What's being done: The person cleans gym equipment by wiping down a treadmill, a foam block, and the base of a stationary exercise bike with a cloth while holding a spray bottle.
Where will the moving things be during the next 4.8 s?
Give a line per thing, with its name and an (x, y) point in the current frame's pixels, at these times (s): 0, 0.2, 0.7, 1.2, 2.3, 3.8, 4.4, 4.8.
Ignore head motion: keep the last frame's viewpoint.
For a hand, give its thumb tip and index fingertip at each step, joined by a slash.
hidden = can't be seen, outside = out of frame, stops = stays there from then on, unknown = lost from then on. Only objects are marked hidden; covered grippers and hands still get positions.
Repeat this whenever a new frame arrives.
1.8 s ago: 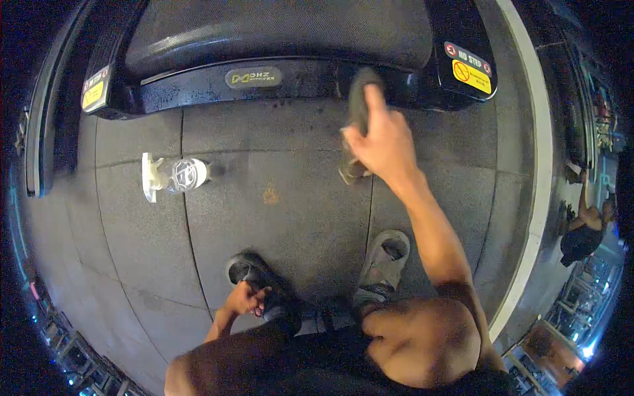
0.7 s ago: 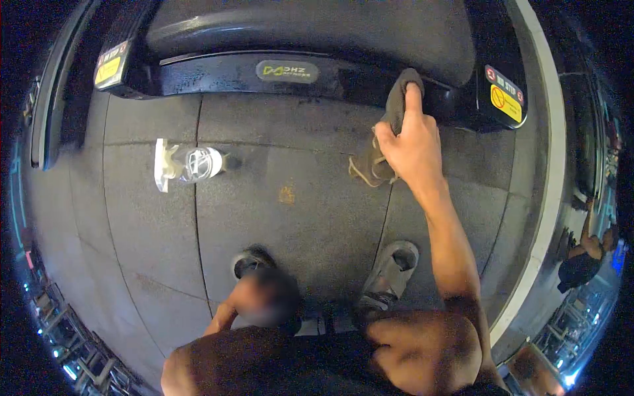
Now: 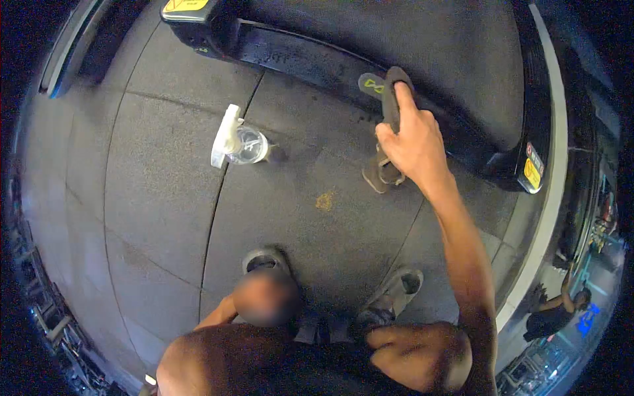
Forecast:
dark brown cleaning cloth: (388, 129) (354, 109) (263, 87) (260, 89) (302, 261) (238, 258) (321, 167) (285, 24)
left hand: (288, 292)/(273, 306) (286, 292)/(270, 306) (285, 291)/(268, 305) (286, 291)/(273, 304) (274, 243)/(254, 212) (163, 234)/(206, 216) (243, 229)/(251, 232) (295, 275)/(292, 268)
right hand: (386, 124)/(400, 87) (347, 104)/(358, 68) (245, 64)/(254, 42) (258, 92)/(264, 57) (316, 271)/(271, 214) (325, 309)/(280, 177) (320, 151)/(346, 117) outside

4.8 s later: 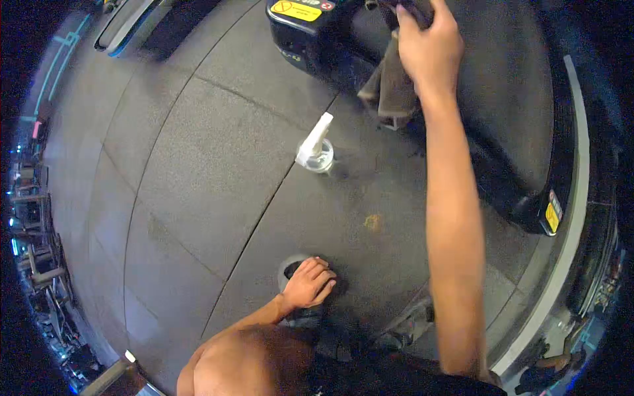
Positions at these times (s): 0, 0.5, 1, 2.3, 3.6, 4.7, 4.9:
dark brown cleaning cloth: (395, 61) (357, 59) outside outside (338, 1) (533, 278) (510, 257)
left hand: (333, 283)/(332, 276) (332, 280)/(331, 274) (330, 281)/(328, 276) (327, 286)/(333, 276) (328, 285)/(330, 279) (549, 289)/(582, 192) (562, 267)/(567, 220)
right hand: (404, 6)/outside (340, 13)/outside outside outside outside (549, 256)/(580, 217) (538, 248)/(544, 222)

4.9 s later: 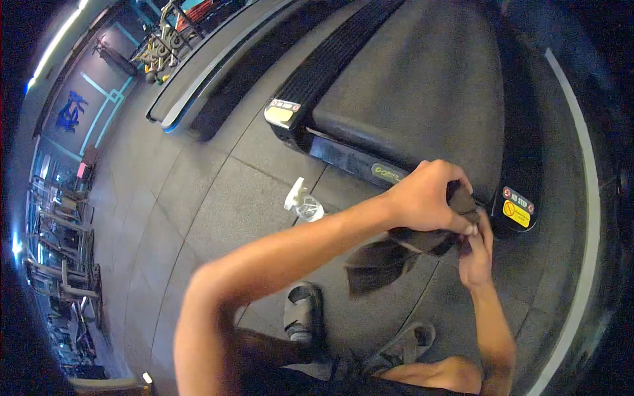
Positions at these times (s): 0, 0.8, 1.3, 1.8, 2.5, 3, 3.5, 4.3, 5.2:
dark brown cleaning cloth: (416, 241) (377, 226) (311, 154) (318, 150) (315, 164) (318, 150) (374, 169) (458, 234) (427, 278)
left hand: (466, 232)/(464, 192) (380, 203)/(358, 194) (313, 146)/(294, 142) (324, 147)/(314, 140) (321, 161)/(305, 152) (328, 154)/(320, 141) (382, 175)/(376, 158) (471, 231)/(473, 220) (423, 269)/(425, 262)
right hand: (461, 232)/(470, 210) (406, 294)/(412, 275) (400, 326)/(402, 316) (400, 326)/(402, 319) (401, 326)/(404, 318) (400, 325)/(402, 316) (400, 325)/(402, 317) (402, 326)/(404, 317) (430, 280)/(442, 275)

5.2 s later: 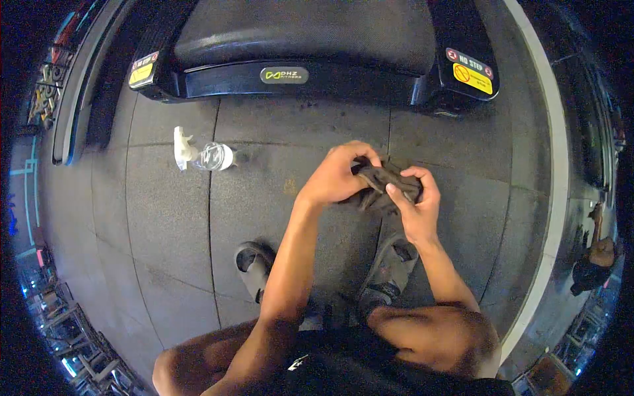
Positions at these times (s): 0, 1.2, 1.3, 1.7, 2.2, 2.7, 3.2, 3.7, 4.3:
dark brown cleaning cloth: (382, 186) (281, 131) (224, 116) (192, 85) (281, 68) (346, 83) (416, 87) (425, 176) (441, 117)
left hand: (374, 177)/(373, 167) (280, 126)/(259, 115) (228, 110)/(213, 106) (204, 81)/(188, 84) (302, 73)/(283, 65) (360, 103)/(342, 80) (433, 108)/(418, 84) (423, 191)/(425, 163) (441, 158)/(424, 116)
right hand: (389, 188)/(401, 176) (371, 206)/(381, 173) (385, 198)/(395, 170) (379, 205)/(381, 185) (390, 192)/(391, 177) (406, 207)/(409, 194) (408, 200)/(409, 188) (441, 172)/(429, 160) (450, 114)/(453, 99)

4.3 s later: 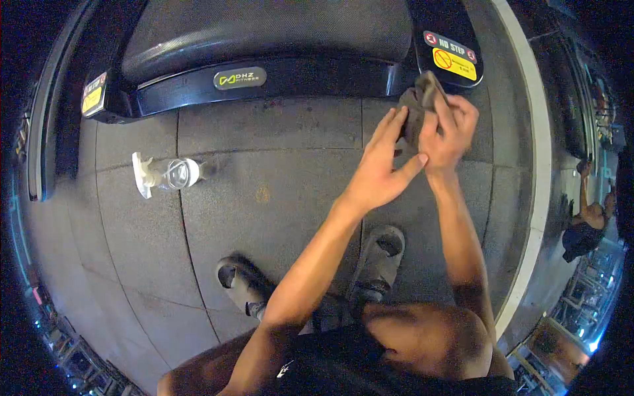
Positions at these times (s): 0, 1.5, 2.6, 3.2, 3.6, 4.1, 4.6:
dark brown cleaning cloth: (420, 109) (468, 124) (416, 104) (395, 105) (387, 101) (378, 105) (375, 89)
left hand: (423, 157)/(401, 109) (462, 183)/(449, 129) (444, 161)/(436, 124) (401, 157)/(402, 121) (378, 104)/(377, 89) (369, 89)/(363, 79) (363, 85)/(356, 75)
right hand: (430, 105)/(434, 89) (483, 117)/(497, 98) (424, 102)/(413, 91) (400, 104)/(404, 80) (389, 102)/(401, 74) (384, 93)/(399, 71) (378, 91)/(399, 68)

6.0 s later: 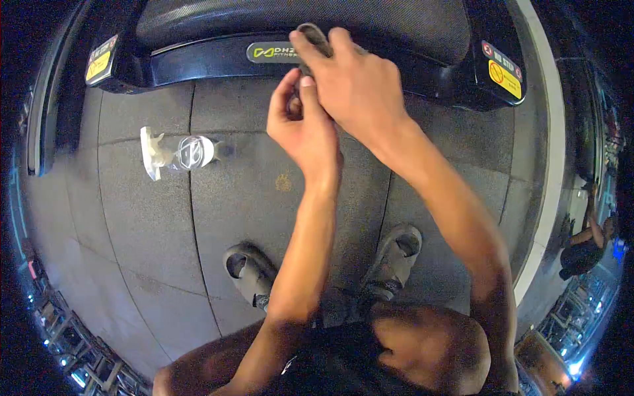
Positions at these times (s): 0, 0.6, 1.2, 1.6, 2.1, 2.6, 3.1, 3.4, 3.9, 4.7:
dark brown cleaning cloth: (311, 57) (410, 86) (301, 71) (396, 82) (398, 97) (430, 96) (452, 114) (426, 137) (485, 133) (469, 117)
left hand: (309, 77)/(304, 69) (401, 107)/(396, 90) (309, 88)/(291, 77) (390, 99)/(382, 79) (388, 118)/(382, 104) (421, 107)/(424, 90) (444, 125)/(445, 111) (420, 140)/(421, 132) (451, 119)/(453, 108) (165, 159)/(148, 118)
right hand: (315, 76)/(317, 38) (414, 96)/(426, 63) (306, 74)/(309, 47) (401, 91)/(405, 60) (405, 113)/(410, 83) (425, 110)/(444, 81) (452, 131)/(470, 101) (434, 149)/(437, 127) (482, 133)/(501, 128) (439, 133)/(459, 105)

